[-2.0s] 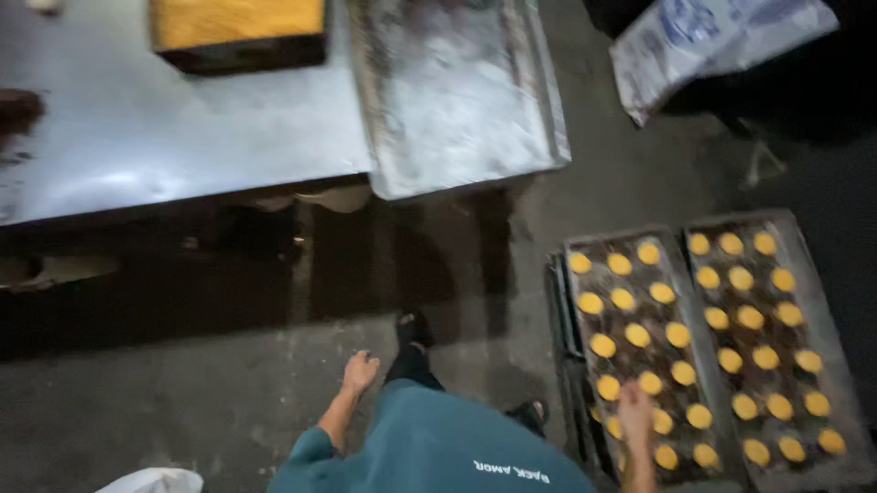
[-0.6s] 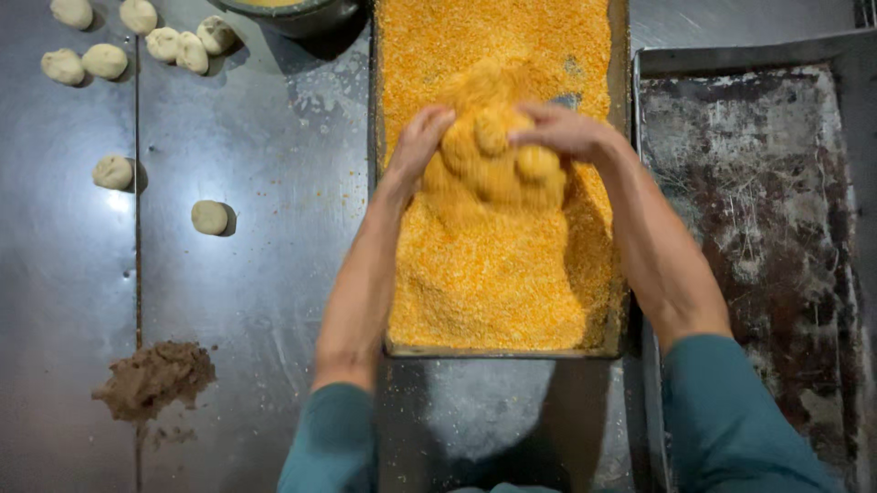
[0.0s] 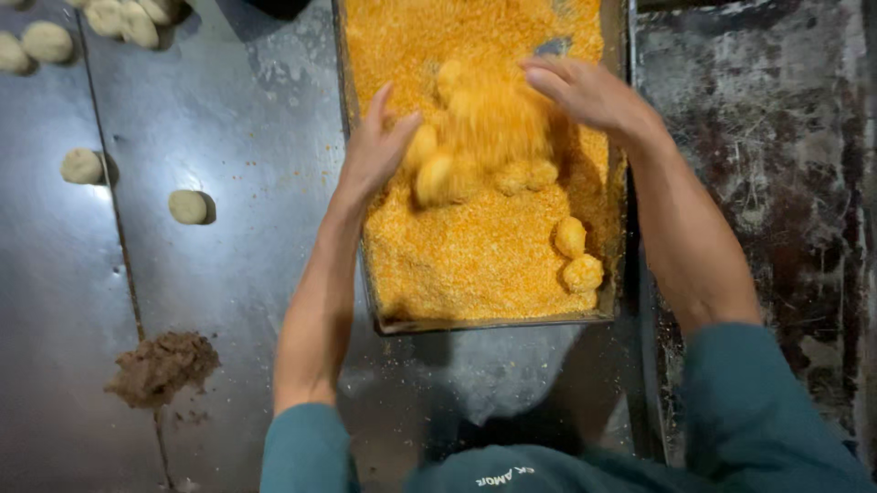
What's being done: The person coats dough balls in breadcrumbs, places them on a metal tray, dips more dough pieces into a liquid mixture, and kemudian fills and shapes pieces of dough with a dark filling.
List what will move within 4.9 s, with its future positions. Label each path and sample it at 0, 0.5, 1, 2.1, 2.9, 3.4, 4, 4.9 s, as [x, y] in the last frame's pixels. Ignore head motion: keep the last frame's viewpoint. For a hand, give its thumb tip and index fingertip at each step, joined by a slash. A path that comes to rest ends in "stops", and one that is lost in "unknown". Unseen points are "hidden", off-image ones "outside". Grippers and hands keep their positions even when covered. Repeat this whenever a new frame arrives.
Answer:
crumb-coated dough ball: hidden hidden [407, 201] [627, 376] [663, 373] [680, 371] [668, 374] [668, 374]
crumb-coated dough ball: hidden hidden [508, 189] [675, 363] [735, 421] [730, 371] [760, 380] [760, 380]
left hand: [418, 120]/[402, 94] [452, 165]/[452, 127] [419, 219]/[393, 171] [629, 383]/[631, 363] [674, 399]/[672, 393] [674, 384]/[683, 367] [600, 329]/[613, 310] [636, 338]/[633, 311]
right hand: [527, 75]/[529, 68] [513, 201]/[516, 182] [532, 247]/[521, 186] [709, 399]/[707, 377] [772, 449]/[809, 456] [735, 382]/[747, 360] [689, 339]/[688, 328] [755, 397]/[756, 365]

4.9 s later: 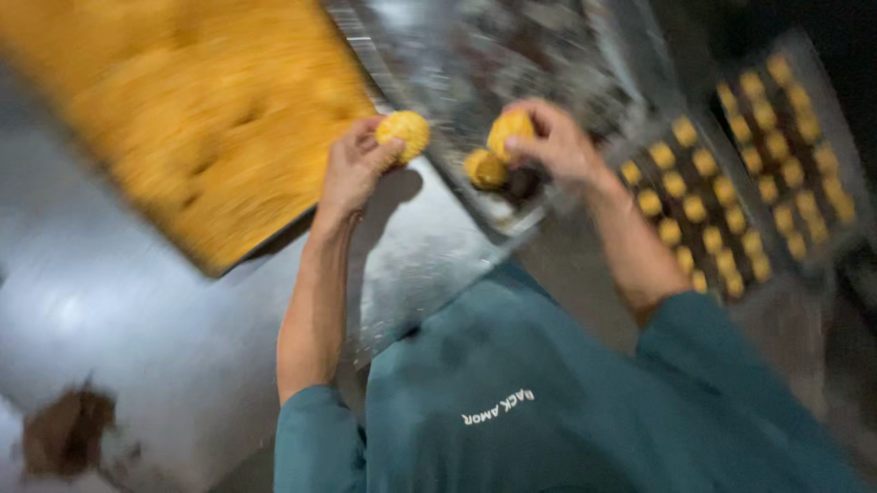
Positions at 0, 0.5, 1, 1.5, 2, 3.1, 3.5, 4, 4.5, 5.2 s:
crumb-coated dough ball: [511, 133] [586, 96] [607, 92] stops
crumb-coated dough ball: [403, 134] [453, 91] stops
crumb-coated dough ball: hidden hidden hidden hidden hidden [425, 146] [516, 46] [508, 47] stops
crumb-coated dough ball: hidden hidden hidden hidden hidden [502, 133] [575, 13] [568, 19] stops
left hand: [396, 144]/[391, 125] [450, 102]/[444, 71] [494, 135]/[466, 84] [482, 177]/[477, 152] [186, 198]/[171, 186] [426, 140]/[423, 127] [533, 86]/[529, 34] [466, 115]/[465, 81] [306, 121]/[289, 96] [169, 164]/[149, 149]
right hand: [511, 137]/[506, 112] [608, 107]/[610, 78] [592, 125]/[605, 75] [477, 125]/[473, 74] [337, 97]/[346, 82] [500, 127]/[489, 113] [563, 45]/outside [500, 106]/[507, 51] [443, 89]/[434, 63] [252, 120]/[247, 69]

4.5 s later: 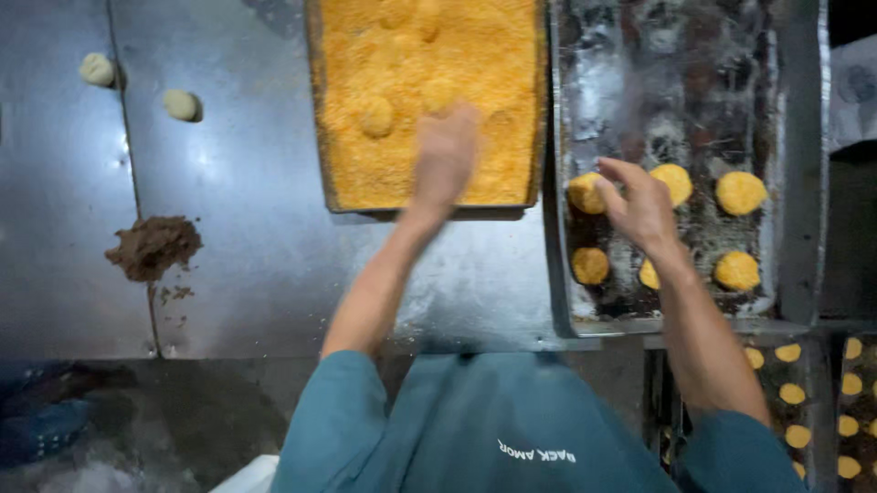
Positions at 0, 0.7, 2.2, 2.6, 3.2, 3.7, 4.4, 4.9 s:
crumb-coated dough ball: hidden [357, 101] [587, 120] stops
crumb-coated dough ball: hidden [448, 104] [662, 113] stops
crumb-coated dough ball: hidden hidden [427, 7] [421, 11] [467, 83] [738, 94] [725, 132] [725, 132]
crumb-coated dough ball: hidden hidden hidden [400, 38] [352, 56] [580, 45] hidden hidden
left hand: [473, 140]/[475, 115] [359, 110]/[352, 91] [500, 61]/[499, 39] [396, 35]/[381, 7] [350, 55]/[324, 8] [585, 40]/[586, 16] [594, 40]/outside [353, 162]/[348, 141]
right hand: [595, 181]/[601, 157] [438, 116]/[460, 79] [566, 80]/[576, 56] [424, 8]/outside [465, 88]/[486, 56] [741, 99]/[763, 86] [722, 192]/[787, 161] [669, 332]/[738, 336]

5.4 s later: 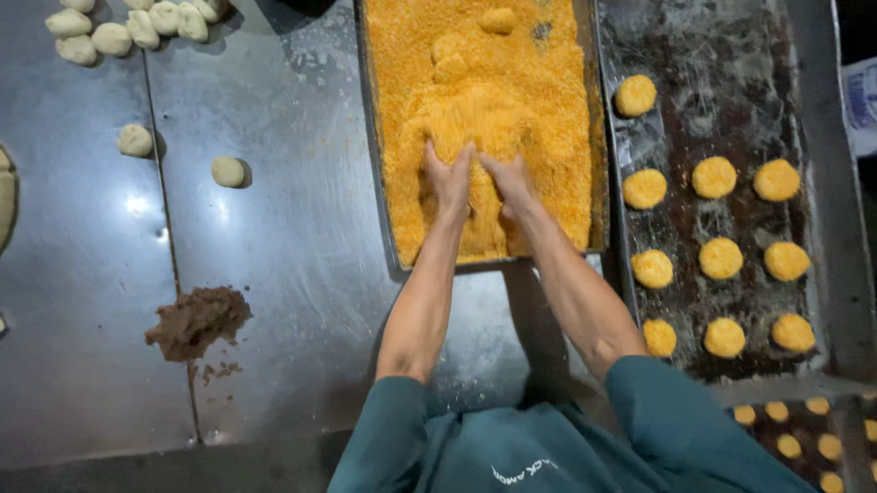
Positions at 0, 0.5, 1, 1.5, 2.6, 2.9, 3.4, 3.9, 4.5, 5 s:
crumb-coated dough ball: hidden hidden hidden [433, 129] [631, 178] [716, 82] [704, 97] stops
crumb-coated dough ball: hidden hidden hidden [531, 133] [704, 208] [789, 122] [782, 91] stops
crumb-coated dough ball: hidden hidden hidden hidden [416, 197] [416, 197] [416, 197] [416, 197] [413, 199] [467, 162]
left hand: [464, 147]/[421, 139] [454, 87]/[447, 86] [462, 71]/[455, 57] [442, 132]/[428, 114] [644, 174]/[642, 164] [714, 101]/[722, 74] [709, 136]/[709, 85] [496, 248]/[491, 237] [342, 357]/[339, 342] [378, 334]/[378, 318]
right hand: [485, 158]/[507, 150] [499, 80]/[505, 91] [502, 65]/[526, 42] [530, 135]/[544, 103] [716, 202]/[701, 186] [782, 123]/[792, 109] [730, 111]/[766, 79] [617, 114]/[633, 72] [415, 213]/[409, 202] [471, 162]/[456, 143]

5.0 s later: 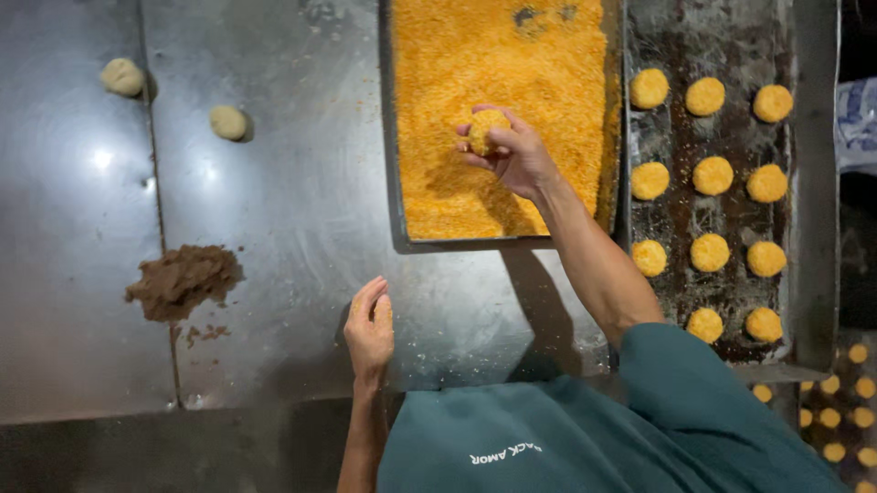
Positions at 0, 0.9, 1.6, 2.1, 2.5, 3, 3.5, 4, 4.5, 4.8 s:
crumb-coated dough ball: [488, 131] [630, 29] [642, 29] stops
left hand: [382, 298]/[382, 283] [472, 239]/[468, 227] [475, 128]/[468, 76] [470, 102]/[448, 51] [490, 56]/[486, 14] [465, 150]/[462, 99] [556, 343]/[555, 313] [772, 366]/[809, 344] [756, 306]/[759, 273] [770, 320]/[781, 281]
right hand: [494, 131]/[477, 111] [621, 37]/[643, 1] [512, 73]/[514, 50] [495, 50]/[490, 8] [508, 49]/[499, 12] [611, 193]/[617, 159] outside outside [763, 490]/[755, 480] [810, 452]/[801, 442]

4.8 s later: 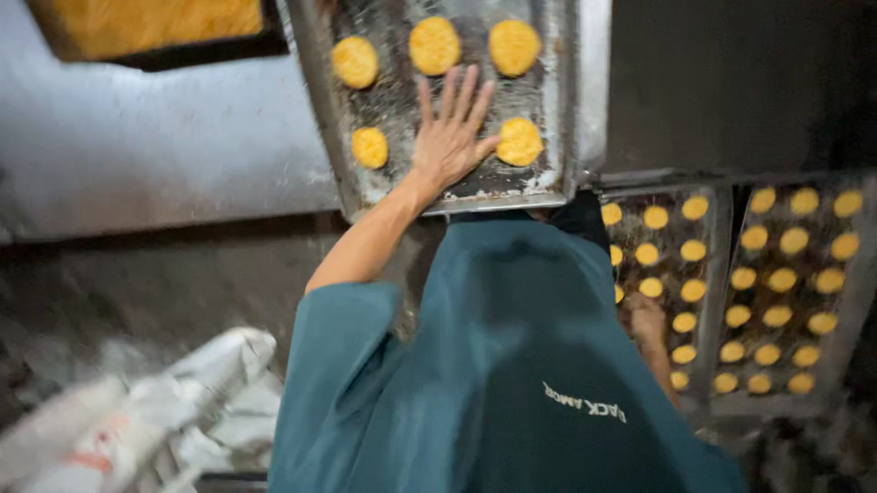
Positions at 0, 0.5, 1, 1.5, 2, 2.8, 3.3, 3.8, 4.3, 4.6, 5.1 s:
left hand: [500, 131]/[489, 72] [406, 113]/[361, 65] [420, 46]/[374, 26] outside outside outside outside outside outside unknown
right hand: [627, 293]/[630, 284] [725, 214]/[724, 205] outside outside outside outside outside outside outside outside unknown

